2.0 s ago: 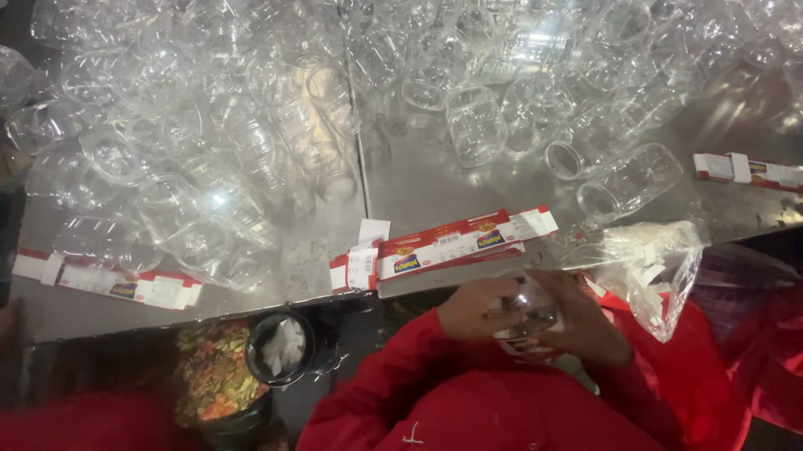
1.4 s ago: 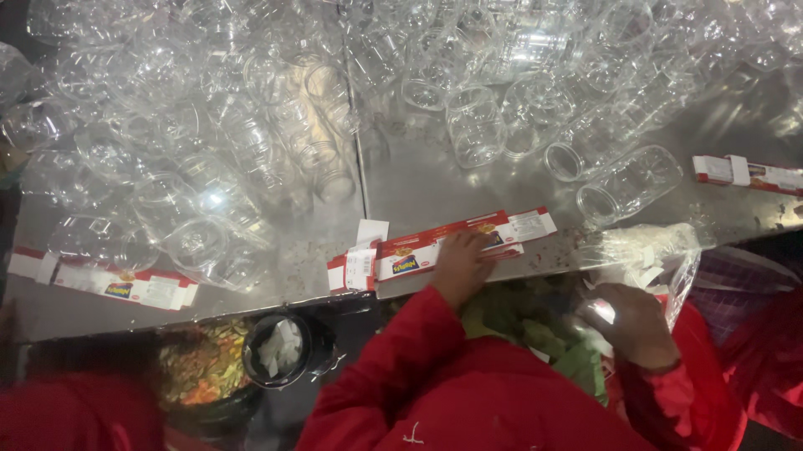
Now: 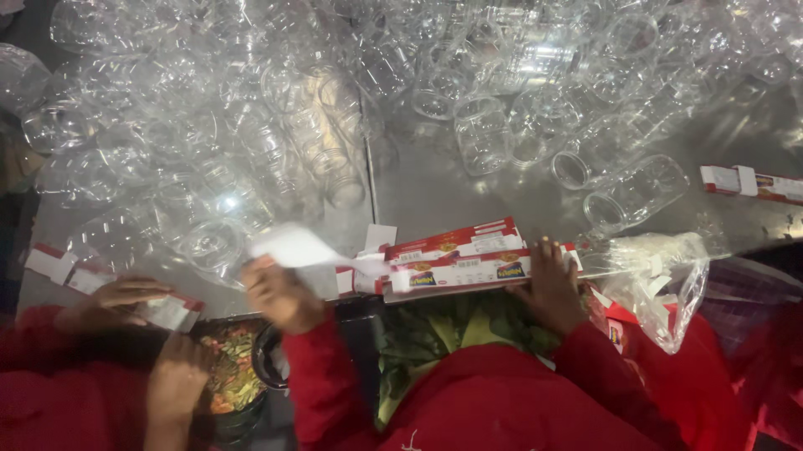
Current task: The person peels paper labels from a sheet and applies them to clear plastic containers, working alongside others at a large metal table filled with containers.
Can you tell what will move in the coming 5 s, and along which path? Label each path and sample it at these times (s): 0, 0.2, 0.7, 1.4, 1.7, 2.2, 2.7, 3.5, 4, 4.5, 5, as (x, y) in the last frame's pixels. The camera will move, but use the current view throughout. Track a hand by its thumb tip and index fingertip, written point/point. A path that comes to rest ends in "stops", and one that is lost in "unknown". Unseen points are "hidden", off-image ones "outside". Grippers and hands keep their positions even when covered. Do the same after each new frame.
red and white label strip: (314, 252) (252, 269) (541, 281) (508, 321) (502, 310) (510, 300) (445, 257) (490, 269) (433, 273) (436, 281) (456, 348)
left hand: (285, 266)/(281, 262) (225, 286)/(234, 292) (487, 309)/(481, 308) (509, 302)/(514, 284) (503, 295)/(510, 276) (506, 286)/(518, 269) (435, 235)/(438, 225) (474, 244)/(470, 245) (329, 244)/(323, 230) (315, 256)/(331, 243) (471, 315)/(473, 309)
right hand: (507, 285)/(536, 241) (512, 262)/(547, 228) (527, 297)/(525, 268) (527, 294)/(521, 279) (559, 276)/(553, 270) (554, 268)/(544, 266) (584, 252)/(575, 249) (516, 303)/(512, 290) (536, 298)/(535, 287) (557, 283)/(551, 279) (528, 312)/(525, 308)

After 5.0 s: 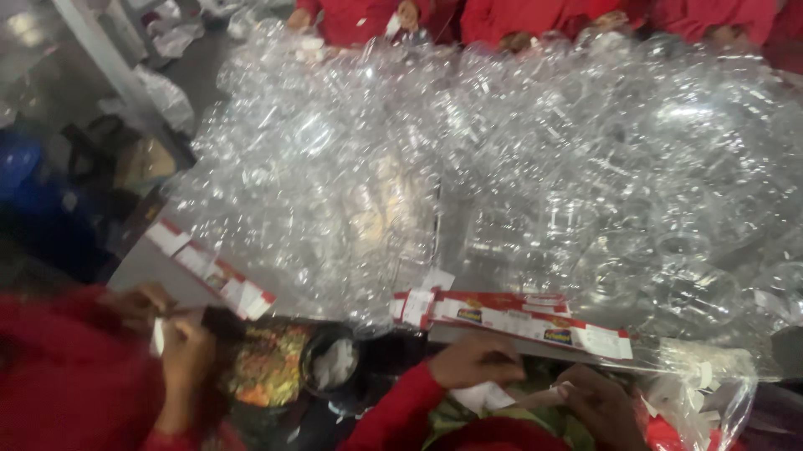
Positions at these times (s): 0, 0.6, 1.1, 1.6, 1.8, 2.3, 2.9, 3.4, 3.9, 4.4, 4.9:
red and white label strip: (492, 397) (522, 405) (525, 402) (521, 404) (527, 401) (530, 407) (528, 414) (516, 388) (499, 356) (494, 354) (549, 377)
left hand: (512, 369)/(514, 365) (533, 386)/(535, 366) (529, 389)/(544, 371) (526, 389)/(539, 371) (529, 388)/(542, 372) (537, 392)/(544, 381) (534, 396)/(547, 380) (510, 380)/(521, 361) (487, 358)/(488, 346) (483, 353)/(482, 337) (535, 374)/(550, 359)
right hand: (565, 391)/(561, 387) (549, 372)/(548, 357) (546, 382)/(544, 367) (544, 386)/(540, 367) (563, 378)/(562, 368) (557, 391)/(555, 376) (551, 392)/(545, 375) (611, 375)/(603, 372) (748, 391)/(738, 386) (714, 404)/(716, 404) (653, 368)/(647, 361)

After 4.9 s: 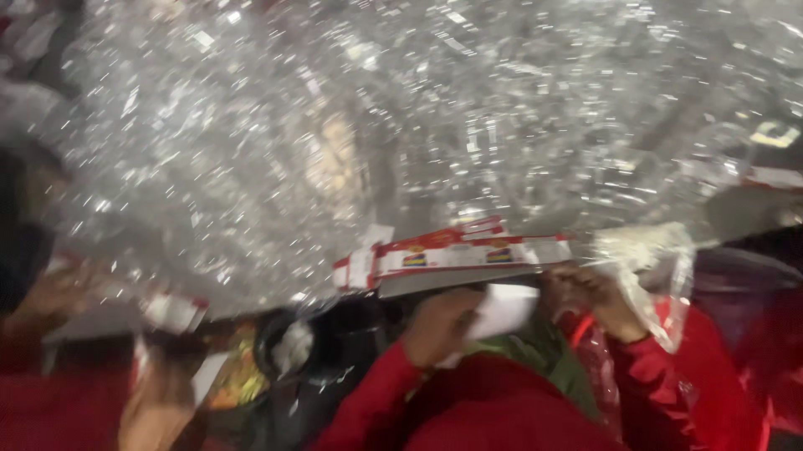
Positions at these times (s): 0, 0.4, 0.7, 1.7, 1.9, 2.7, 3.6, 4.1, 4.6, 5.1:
red and white label strip: (499, 311) (550, 309) (606, 287) (550, 323) (501, 349) (465, 331) (452, 289) (471, 318) (504, 310) hidden
clear plastic jar: (303, 290) (303, 290) (290, 276) (446, 330) (453, 320) (456, 318) (431, 261) (459, 308) (504, 328) hidden
left hand: (478, 320)/(488, 301) (414, 305)/(411, 285) (338, 307)/(313, 274) (438, 316)/(432, 288) (438, 343)/(432, 329) (435, 329)/(423, 307) (421, 297)/(405, 295) (442, 320)/(434, 306) (481, 345)/(478, 325) (449, 324)/(446, 302)
right hand: (595, 269)/(589, 264) (555, 285)/(550, 288) (623, 253)/(629, 248) (546, 303)/(545, 304) (505, 339)/(518, 337) (482, 310)/(480, 303) (495, 316)/(481, 299) (492, 306)/(495, 298) (513, 351)/(509, 290) (541, 289)/(546, 243)

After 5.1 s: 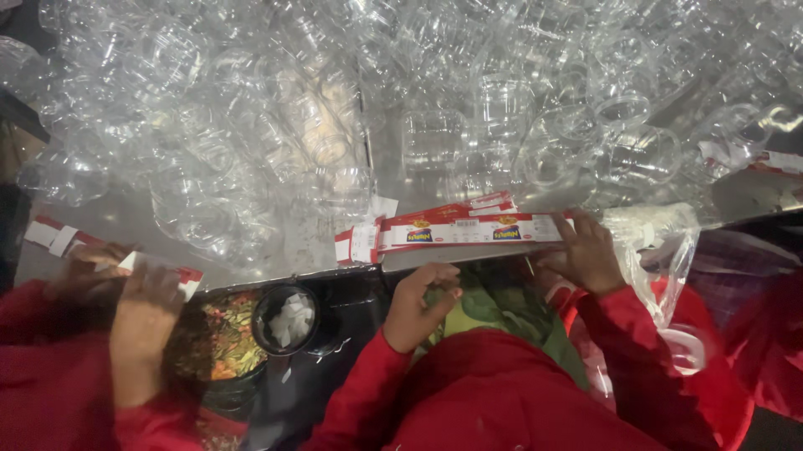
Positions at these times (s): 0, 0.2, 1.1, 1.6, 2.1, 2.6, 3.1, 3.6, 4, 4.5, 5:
red and white label strip: (474, 231) (474, 232) (464, 280) (420, 269) (423, 271) (453, 280) (457, 284) (434, 278) (481, 309) (495, 302) (499, 305)
left hand: (455, 293)/(454, 272) (438, 289)/(435, 266) (491, 306)/(488, 294) (483, 296)/(491, 279) (482, 295)/(484, 276) (465, 287)/(468, 268) (466, 290)/(470, 272) (364, 244)/(364, 240) (472, 292)/(477, 288) (490, 290)/(504, 272) (500, 287)/(514, 268)
right hand: (544, 263)/(553, 217) (558, 249)/(556, 215) (510, 286)/(509, 266) (499, 294)/(495, 272) (497, 283)/(493, 270) (529, 263)/(524, 252) (516, 266)/(511, 266) (498, 317)/(495, 318) (510, 274)/(507, 275) (513, 280)/(511, 272) (518, 281)/(520, 271)

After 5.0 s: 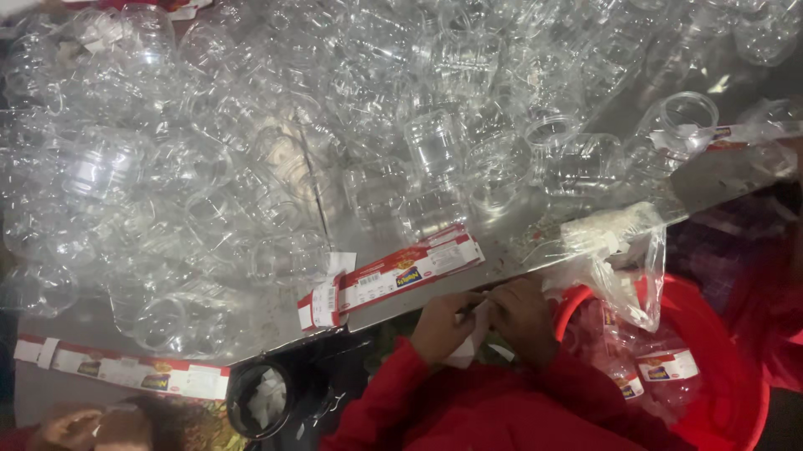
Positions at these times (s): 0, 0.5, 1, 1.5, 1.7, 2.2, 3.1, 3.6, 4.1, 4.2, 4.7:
red and white label strip: (474, 335) (468, 321) (571, 347) (623, 263) (610, 250) (555, 308) (456, 339) (456, 324) (453, 280) (448, 297) (461, 315)
clear plastic jar: (433, 210) (433, 210) (433, 210) (433, 210) (434, 226) (438, 329) (440, 330) (449, 321) (434, 264) (423, 263) (447, 312)
left hand: (472, 316)/(482, 294) (463, 309)/(464, 288) (541, 340)/(552, 321) (419, 243)/(410, 227) (438, 254)/(434, 236) (431, 294)/(424, 281) (424, 338)/(414, 337) (421, 322)/(412, 293) (402, 290)/(394, 282) (407, 293)/(388, 291) (435, 321)/(425, 303)
right hand: (491, 305)/(490, 295) (621, 261)/(621, 252) (521, 313)/(512, 305) (608, 271)/(602, 267) (605, 272)/(599, 265) (567, 291)/(560, 292) (486, 315)/(493, 316) (471, 325)/(465, 305) (486, 314)/(487, 293) (486, 320)/(484, 288) (485, 304)/(478, 291)

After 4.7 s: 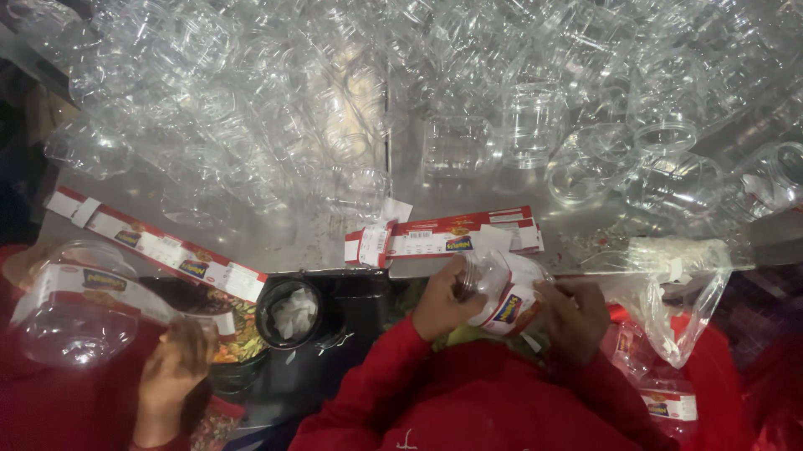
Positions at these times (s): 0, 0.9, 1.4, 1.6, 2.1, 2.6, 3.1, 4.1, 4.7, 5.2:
red and white label strip: (512, 301) (504, 265) (482, 241) (503, 260) (594, 230) (687, 360) stops
clear plastic jar: (502, 293) (492, 259) (471, 247) (490, 265) (577, 242) (682, 363) stops
red and white label strip: (462, 241) (525, 285) (555, 306) (522, 328) (557, 312) (589, 297) (549, 304) (540, 301) (487, 331) (517, 334)
left hand: (485, 298)/(479, 278) (490, 290)/(470, 264) (475, 275)/(452, 259) (494, 295)/(479, 272) (537, 315)/(543, 295) (536, 311)/(551, 313) (522, 319)/(524, 301) (510, 295)/(508, 291) (424, 269)/(442, 258) (515, 311)/(522, 293)
right hand: (540, 297)/(540, 282) (519, 310)/(504, 291) (546, 307)/(530, 297) (499, 318)/(505, 305) (510, 304)/(507, 300) (568, 307)/(548, 302) (546, 324)/(546, 281) (555, 305)/(551, 298) (564, 305)/(556, 301) (531, 302)/(530, 289)

